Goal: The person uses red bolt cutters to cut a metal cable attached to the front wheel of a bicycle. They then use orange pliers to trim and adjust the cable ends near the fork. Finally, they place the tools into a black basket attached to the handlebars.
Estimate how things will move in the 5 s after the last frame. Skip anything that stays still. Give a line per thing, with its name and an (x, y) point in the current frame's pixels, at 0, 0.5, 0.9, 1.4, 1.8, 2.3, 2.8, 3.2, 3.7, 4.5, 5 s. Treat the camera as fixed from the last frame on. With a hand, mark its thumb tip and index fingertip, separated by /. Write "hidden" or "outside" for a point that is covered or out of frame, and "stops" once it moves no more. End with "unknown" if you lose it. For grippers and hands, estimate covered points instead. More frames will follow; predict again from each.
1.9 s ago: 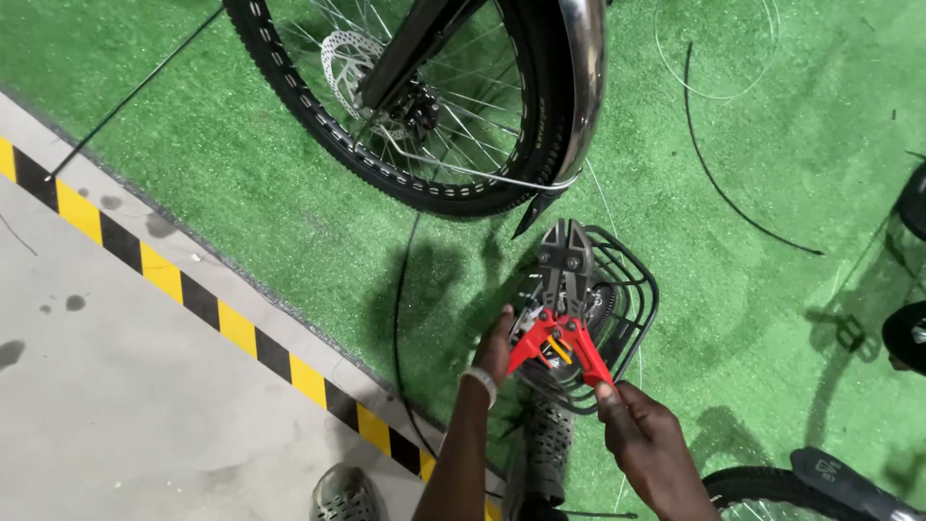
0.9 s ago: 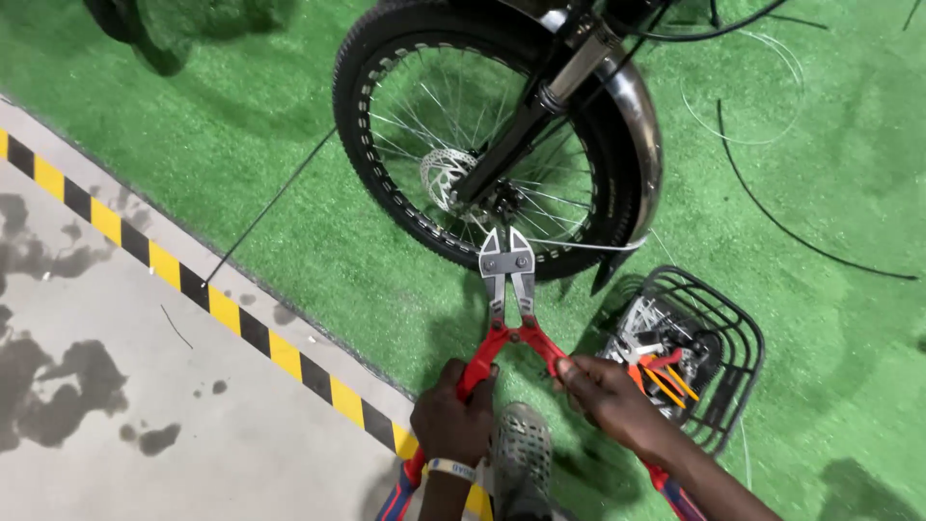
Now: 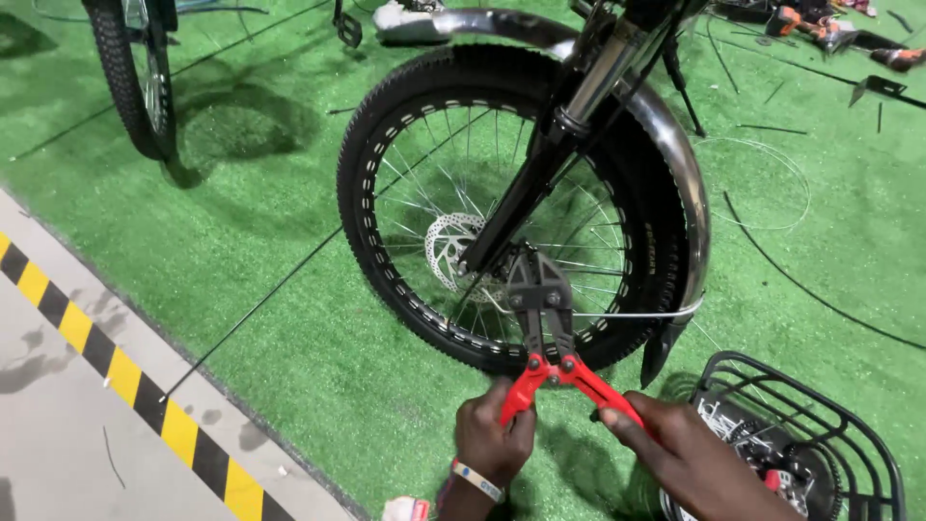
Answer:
red bolt cutters: (553, 375) (567, 357) (599, 372) (600, 387) (560, 391) (554, 399) (570, 406) (555, 458) (565, 401) (554, 448) (538, 424)
black brake cable: (488, 266) (488, 266) (490, 269) (482, 283) (468, 287) (464, 295) (460, 295) (460, 295) (460, 295) (485, 297) (459, 303)
left hand: (523, 402)/(523, 407) (548, 392)/(542, 370) (490, 276)/(477, 275) (467, 310)/(472, 305) (455, 327)/(455, 314) (441, 352)/(432, 334) (470, 426)/(467, 429) (454, 446)/(449, 450) (489, 413)/(487, 425) (471, 330)/(471, 317) (452, 339)/(452, 322)
right hand: (604, 416)/(617, 449) (626, 394)/(634, 423) (656, 422)/(648, 446) (652, 451)/(638, 452) (625, 446)/(619, 472) (621, 456)/(619, 482) (598, 474)/(613, 511) outside (632, 440)/(665, 441) (615, 451)/(631, 478) (586, 452)/(607, 488)

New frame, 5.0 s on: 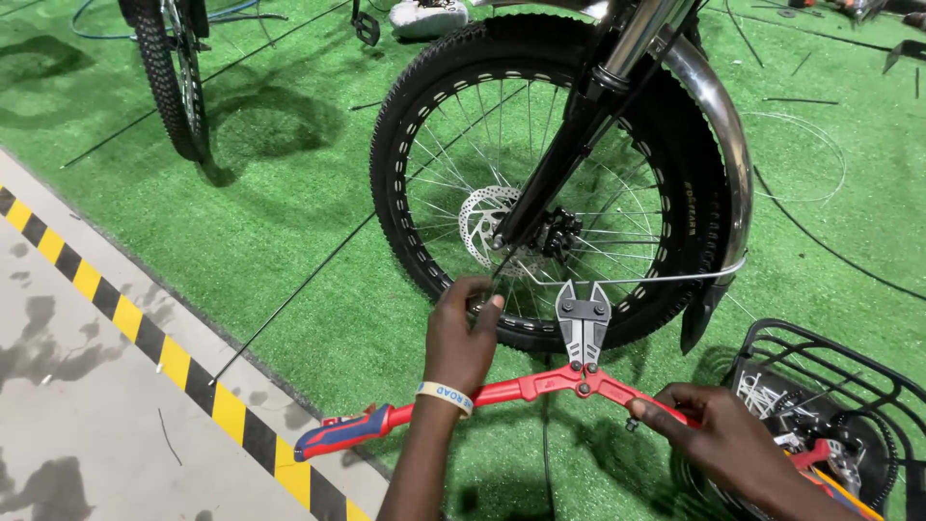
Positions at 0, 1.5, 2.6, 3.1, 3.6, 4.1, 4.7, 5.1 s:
red bolt cutters: (583, 384) (522, 394) (527, 366) (502, 369) (498, 368) (537, 370) (552, 317) (619, 326)
black brake cable: (501, 268) (526, 266) (531, 266) (518, 264) (509, 262) (508, 262) (506, 279) (501, 271)
left hand: (496, 300)/(495, 285) (508, 311)/(511, 294) (509, 329)/(501, 294) (502, 327)/(486, 290) (491, 300)/(489, 277) (491, 294)/(492, 288) (491, 306)/(493, 303) (477, 312)/(479, 301)
right hand: (634, 407)/(657, 442) (575, 410)/(592, 443) (576, 388)/(600, 425) (552, 393)/(561, 412) (538, 402)/(558, 422) (567, 438)/(585, 437) (601, 377)/(585, 369) (659, 386)/(642, 391)

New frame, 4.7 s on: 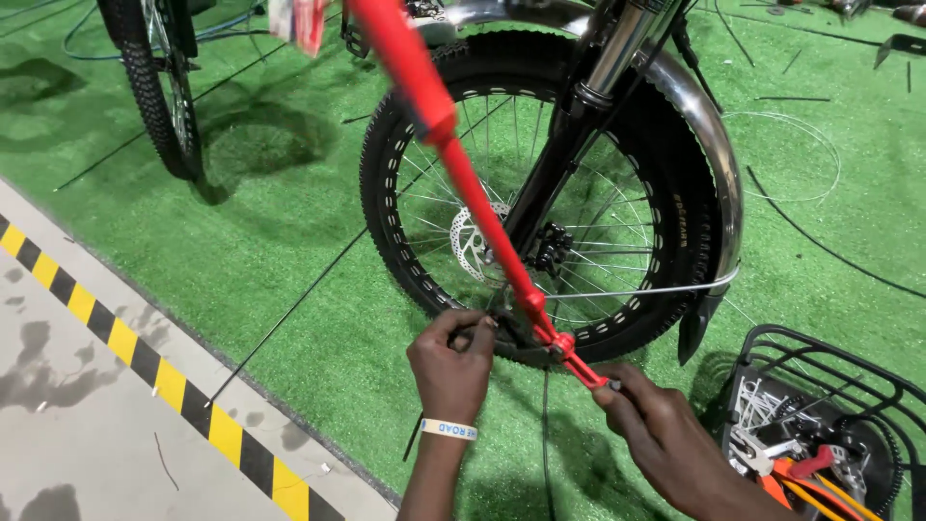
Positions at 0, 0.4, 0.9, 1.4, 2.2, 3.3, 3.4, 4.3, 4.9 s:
red bolt cutters: (550, 333) (618, 341) (595, 320) (605, 297) (560, 338) (477, 359) (478, 355) (490, 353) (466, 360)
black brake cable: (502, 294) (496, 287) (512, 284) (520, 275) (498, 301) (499, 262) stops
left hand: (487, 323)/(489, 320) (472, 331)/(474, 319) (487, 340)/(487, 333) (487, 346)/(472, 291) (505, 359)/(487, 327) (399, 380)/(372, 356) (391, 361)/(378, 355) (398, 363)/(395, 347) (405, 363)/(373, 361)
right hand: (601, 394)/(585, 385) (661, 402)/(643, 407) (649, 383)/(633, 375) (666, 353)/(648, 359) (610, 408)/(594, 374) (517, 409)/(516, 368) (516, 405)/(514, 363) (548, 412)/(543, 366) (536, 421)/(546, 432)

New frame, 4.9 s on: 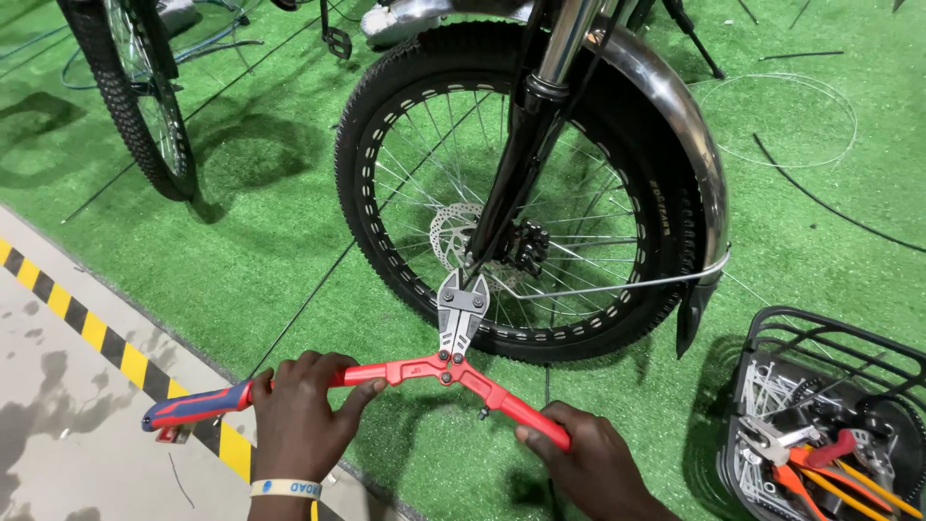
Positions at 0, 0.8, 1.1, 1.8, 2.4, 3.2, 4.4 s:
red bolt cutters: (447, 372) (455, 370) (451, 373) (443, 363) (439, 355) (445, 348) (440, 360)
left hand: (383, 381)/(352, 380) (464, 261)/(468, 281) (460, 262)/(445, 294) (461, 252)/(433, 291) (452, 258)/(444, 286) (326, 343)/(270, 340) (314, 361)/(255, 368)

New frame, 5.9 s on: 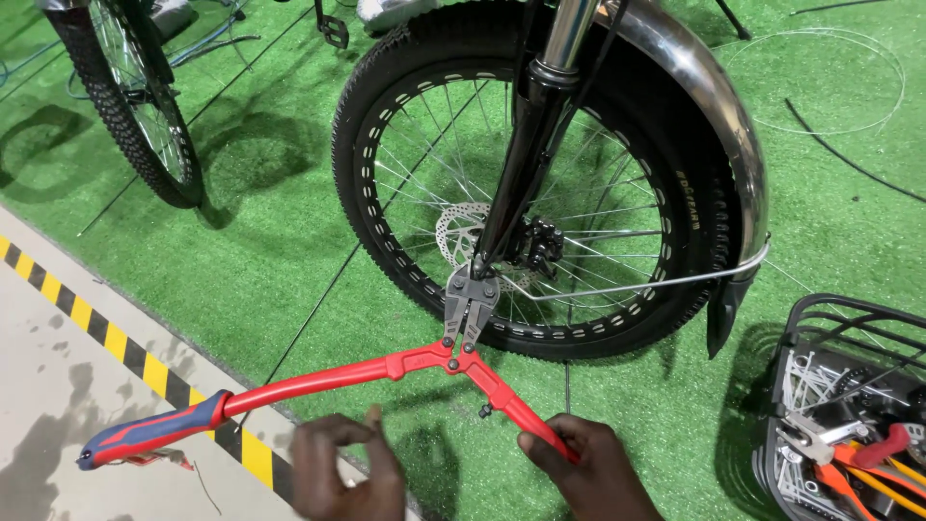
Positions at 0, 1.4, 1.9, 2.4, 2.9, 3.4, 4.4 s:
red bolt cutters: (454, 360) (456, 389) (465, 386) (464, 382) (460, 386) (460, 379) (460, 364)
left hand: (370, 402)/(370, 438) (456, 320)/(464, 307) (468, 317)/(474, 291) (454, 318)/(461, 291) (428, 285)/(472, 290) (418, 298)/(464, 297) (424, 382)/(381, 372)
right hand: (522, 439)/(532, 457) (537, 459)/(565, 479) (548, 445)/(562, 487) (549, 446)/(561, 484) (546, 443)/(559, 482) (546, 439)/(555, 473) (531, 433)/(542, 462)

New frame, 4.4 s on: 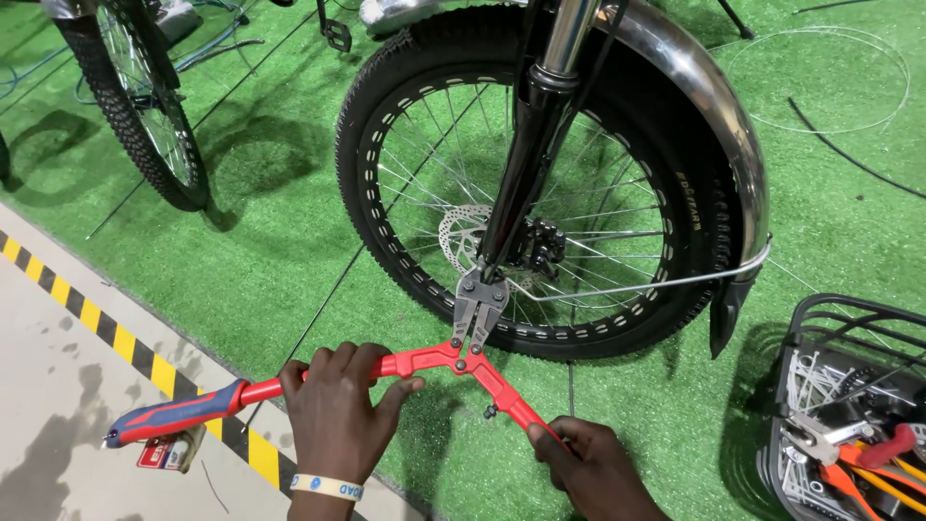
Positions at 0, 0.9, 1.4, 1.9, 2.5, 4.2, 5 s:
red bolt cutters: (462, 360) (466, 367) (466, 358) (466, 357) (472, 354) (484, 353) (512, 418)
left hand: (426, 379)/(384, 368) (430, 392)/(395, 389) (436, 389)/(403, 393) (435, 392)/(402, 396) outside/(333, 516) unknown
right hand: (532, 429)/(544, 458) (534, 442)/(541, 473) (522, 445)/(523, 474) (543, 502)/(526, 453) (561, 480)/(538, 491) (536, 492)/outside outside

